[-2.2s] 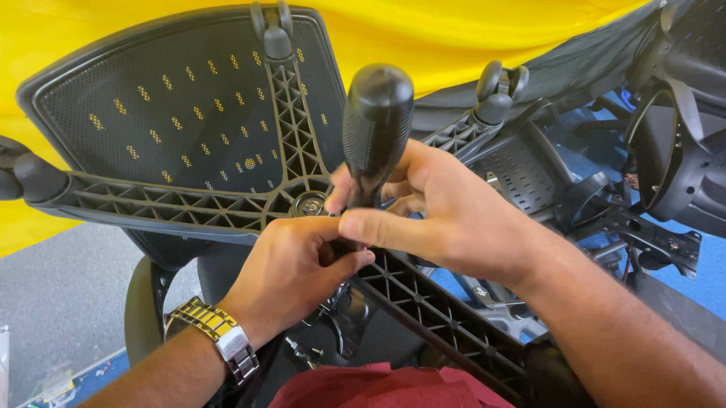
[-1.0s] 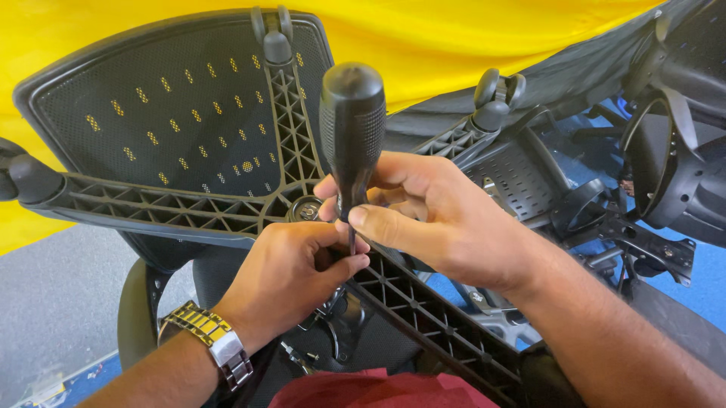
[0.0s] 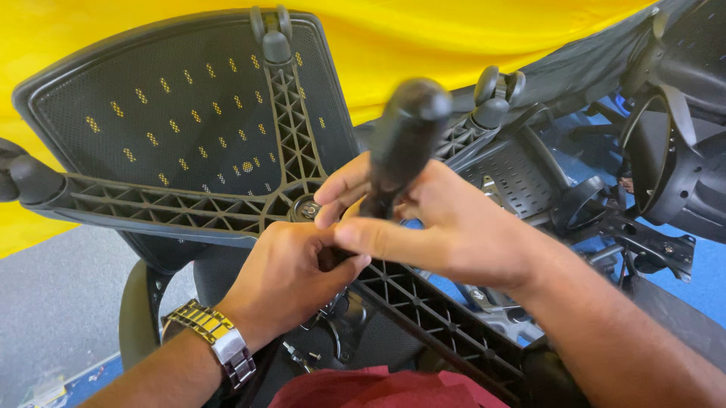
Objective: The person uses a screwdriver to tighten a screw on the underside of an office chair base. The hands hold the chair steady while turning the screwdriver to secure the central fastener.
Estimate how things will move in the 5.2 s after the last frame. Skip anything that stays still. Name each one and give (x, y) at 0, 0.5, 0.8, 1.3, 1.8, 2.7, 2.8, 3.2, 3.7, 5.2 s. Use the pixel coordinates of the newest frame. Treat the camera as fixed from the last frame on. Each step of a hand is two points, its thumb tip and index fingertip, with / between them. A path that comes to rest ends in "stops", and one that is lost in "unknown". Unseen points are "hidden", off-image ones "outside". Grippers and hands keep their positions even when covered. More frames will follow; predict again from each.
black-handled screwdriver: (397, 156) (377, 155) (373, 151) (360, 143) (357, 149) (358, 151) (364, 151) (368, 138) (357, 147) (373, 147)
left hand: (365, 261)/(339, 267) (361, 263)/(355, 248) (362, 265)/(356, 252) (363, 259)/(360, 247) (362, 262)/(360, 249) (362, 263)/(358, 247) (365, 260)/(353, 246) (367, 255)/(364, 240) (362, 261)/(359, 244) (363, 262)/(359, 248)
right hand: (348, 236)/(329, 203) (353, 231)/(330, 195) (347, 225)/(340, 203) (361, 214)/(323, 178) (357, 218)/(335, 197) (347, 226)/(337, 193) (345, 224)/(329, 189) (356, 212)/(329, 176) (356, 211)/(334, 189) (356, 215)/(330, 196)

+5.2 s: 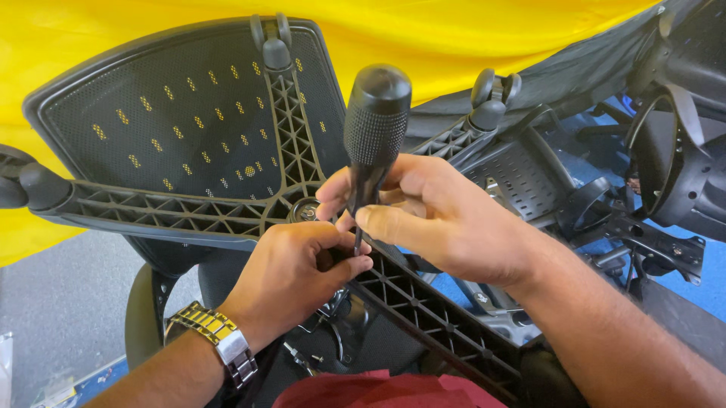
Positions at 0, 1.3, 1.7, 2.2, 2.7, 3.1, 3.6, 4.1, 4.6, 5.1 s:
black-handled screwdriver: (372, 153) (358, 150) (369, 153) (362, 160) (352, 158) (369, 158) (371, 160) (375, 152) (364, 158) (365, 159)
right hand: (354, 221)/(329, 202) (350, 223)/(340, 195) (345, 233)/(341, 200) (358, 225)/(332, 199) (345, 228)/(333, 205) (351, 223)/(338, 207) (350, 226)/(343, 201) (347, 229)/(345, 198) (358, 225)/(331, 185) (359, 225)/(328, 200)

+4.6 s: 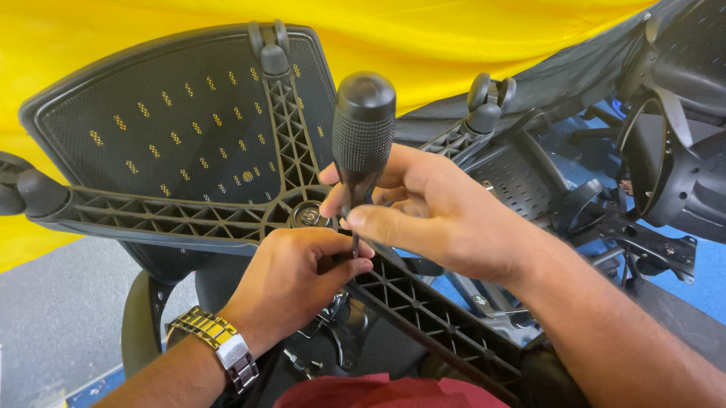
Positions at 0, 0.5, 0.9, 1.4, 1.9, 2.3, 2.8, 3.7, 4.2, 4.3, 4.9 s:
right hand: (356, 224)/(330, 185) (358, 224)/(326, 200) (361, 217)/(329, 188) (357, 221)/(335, 191) (353, 217)/(337, 191) (349, 212)/(332, 186) (349, 215)/(333, 191) (354, 214)/(341, 192) (354, 219)/(344, 201) (350, 227)/(348, 207) (356, 221)/(336, 186)

